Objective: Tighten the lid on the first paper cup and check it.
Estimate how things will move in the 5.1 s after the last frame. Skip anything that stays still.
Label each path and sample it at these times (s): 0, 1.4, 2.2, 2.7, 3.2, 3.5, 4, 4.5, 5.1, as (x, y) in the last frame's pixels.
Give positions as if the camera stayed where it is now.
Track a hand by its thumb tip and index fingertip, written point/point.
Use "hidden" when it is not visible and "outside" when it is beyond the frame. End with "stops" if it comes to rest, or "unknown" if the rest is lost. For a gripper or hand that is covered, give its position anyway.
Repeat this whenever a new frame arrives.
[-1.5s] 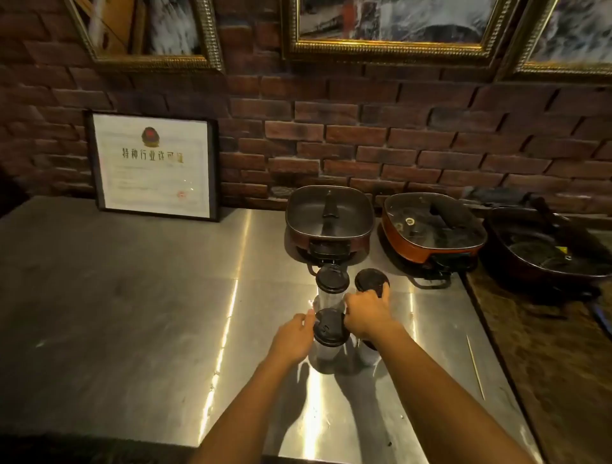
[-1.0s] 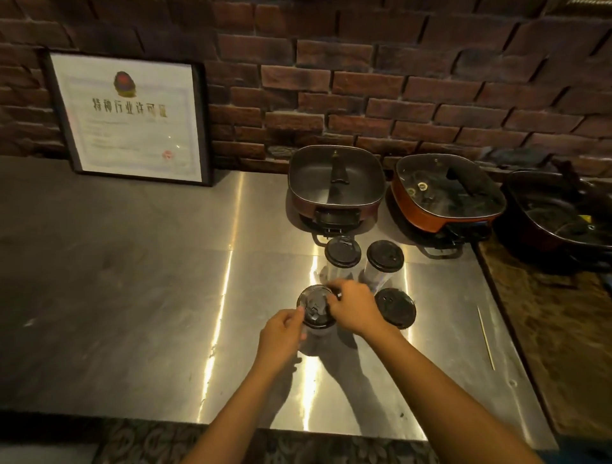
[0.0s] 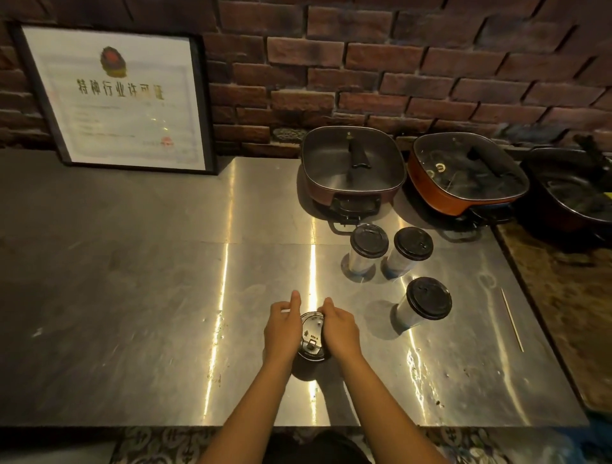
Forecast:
paper cup with black lid: (312, 340) (319, 341) (318, 341) (308, 337) (325, 332) (319, 340) (315, 339) stops
left hand: (294, 290)/(293, 302) (294, 295)/(299, 303) (307, 280)/(315, 287) (270, 303)/(286, 306) (288, 328)/(288, 332) (286, 329)/(290, 334) (284, 340)/(281, 327) (281, 330)/(280, 325) (280, 328)/(279, 323)
right hand: (329, 299)/(313, 318) (326, 292)/(313, 307) (327, 300)/(334, 290) (289, 338)/(293, 315) (346, 300)/(341, 311) (340, 308)/(332, 320) (335, 313)/(328, 314) stops

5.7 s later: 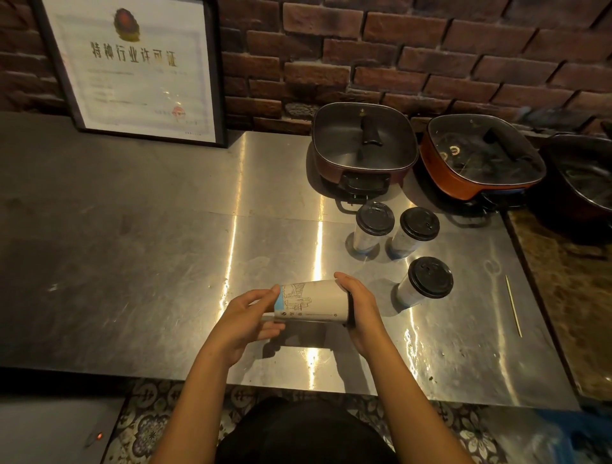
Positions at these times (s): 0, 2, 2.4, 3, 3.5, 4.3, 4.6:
paper cup with black lid: (313, 301) (344, 290) (308, 285) (245, 285) (231, 287) (241, 288) (241, 288)
left hand: (281, 290)/(282, 290) (367, 295)/(355, 253) (274, 273)/(274, 258) (222, 273)/(229, 270) (211, 278)/(218, 276) (261, 230)/(259, 218) (370, 249)/(369, 243)

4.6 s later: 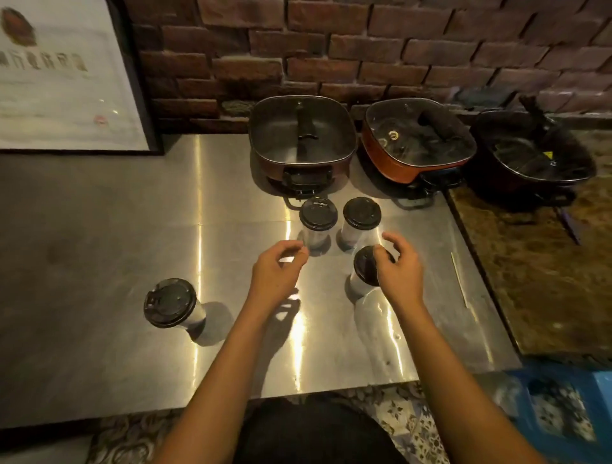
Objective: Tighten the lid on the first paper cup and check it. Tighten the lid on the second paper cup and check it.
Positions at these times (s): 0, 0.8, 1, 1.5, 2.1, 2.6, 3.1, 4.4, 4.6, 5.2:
paper cup with black lid: (369, 271) (343, 288) (311, 305) (293, 316) (294, 317) (295, 314) (293, 313) (281, 310) (291, 294) (281, 293)
left hand: (304, 248)/(305, 241) (328, 278)/(332, 276) (290, 297)/(297, 295) (261, 293)/(266, 297) (271, 277)/(283, 289) (293, 255)/(292, 265) (260, 270)/(275, 283) (240, 295)/(250, 293) (245, 296)/(251, 294) (244, 285)/(252, 294)
right hand: (378, 245)/(383, 233) (364, 272)/(358, 269) (333, 289)/(327, 285) (314, 286)/(310, 284) (296, 272)/(286, 294) (317, 289)/(301, 300) (302, 275)/(292, 286) (264, 321)/(272, 305) (276, 286)/(284, 274) (301, 260)/(294, 259)

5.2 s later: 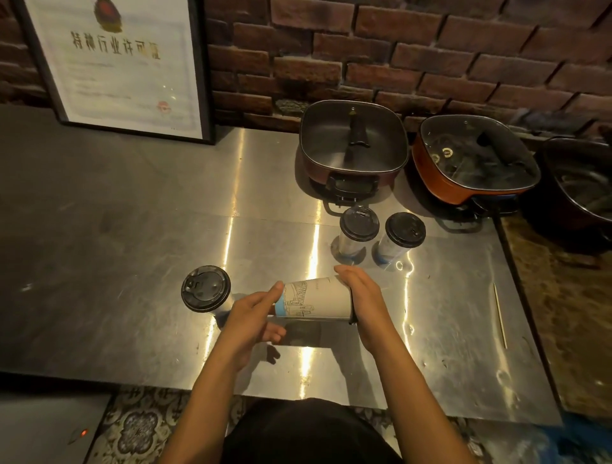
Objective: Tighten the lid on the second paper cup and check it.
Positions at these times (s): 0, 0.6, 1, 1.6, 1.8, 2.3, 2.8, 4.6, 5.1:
paper cup with black lid: (315, 298) (315, 302) (316, 297) (317, 294) (317, 296) (314, 295) (316, 296) (339, 289) (296, 288)
left hand: (281, 284)/(286, 294) (281, 290)/(283, 289) (285, 293)/(283, 284) (285, 298)/(283, 276) (283, 290)/(282, 282) (280, 288)/(280, 283) (283, 298)/(280, 278) (317, 284)/(308, 261) (286, 290)/(278, 274)
right hand: (340, 269)/(334, 267) (336, 271)/(331, 272) (338, 268)/(334, 266) (344, 269)/(339, 261) (343, 270)/(336, 262) (341, 270)/(331, 263) (341, 268)/(335, 264) (363, 271)/(358, 269) (311, 272)/(312, 263)

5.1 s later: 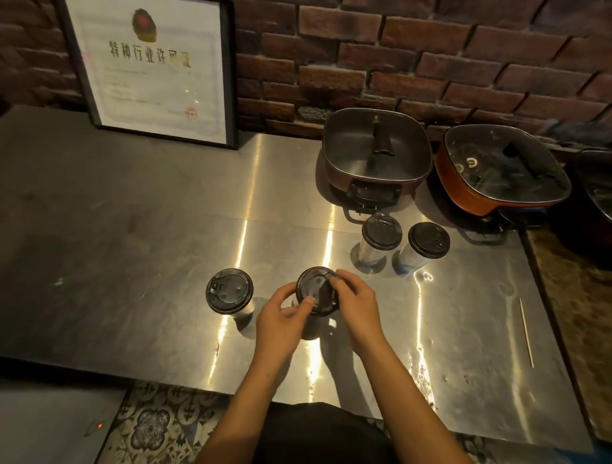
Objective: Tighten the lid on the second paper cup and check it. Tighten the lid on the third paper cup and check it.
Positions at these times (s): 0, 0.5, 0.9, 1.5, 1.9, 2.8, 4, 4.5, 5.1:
paper cup with black lid: (317, 295) (304, 301) (303, 301) (295, 299) stops
paper cup with black lid: (379, 239) (379, 239) (379, 239) (379, 239) (382, 239) (388, 337) (380, 332) stops
left hand: (309, 296)/(302, 280) (291, 301)/(285, 289) (292, 300)/(278, 288) (376, 222)/(364, 217) (381, 226)/(372, 227) (381, 340)/(372, 322) (368, 282)/(377, 286) (356, 290)/(369, 298) (352, 290)/(376, 299)
right hand: (334, 279)/(335, 270) (318, 293)/(316, 282) (321, 292)/(325, 278) (397, 222)/(405, 205) (393, 232)/(391, 228) (416, 330)/(418, 313) (414, 296)/(380, 309) (405, 271)/(384, 283) (406, 281)/(379, 302)

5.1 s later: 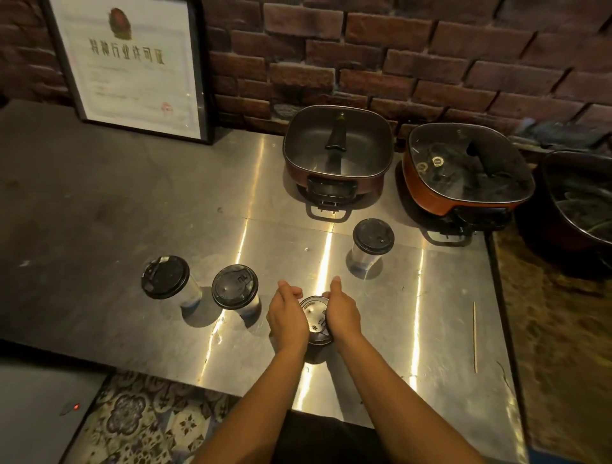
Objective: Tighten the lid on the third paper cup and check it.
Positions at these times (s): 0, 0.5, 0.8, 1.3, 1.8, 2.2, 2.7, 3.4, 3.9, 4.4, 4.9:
paper cup with black lid: (317, 323) (309, 325) (309, 321) (333, 321) (340, 329) (337, 328) (338, 325) (339, 320) (343, 318) stops
left hand: (279, 280)/(304, 291) (289, 262)/(306, 269) (279, 284)/(293, 285) (293, 307)/(297, 303) (303, 319)/(302, 311) (297, 311)/(298, 308) (300, 316)/(298, 309) (300, 323)/(300, 301) (304, 317)/(302, 301) (307, 323)/(303, 296) (308, 326)/(304, 294)
right hand: (339, 275)/(318, 296) (294, 327)/(291, 301) (294, 326)/(294, 307) (362, 296)/(356, 307) (371, 302)/(361, 306) (365, 301)/(356, 305) (364, 298)/(356, 298) (366, 293)/(359, 291) (370, 292)/(363, 286) (375, 292)/(368, 281) (376, 291)/(368, 280)

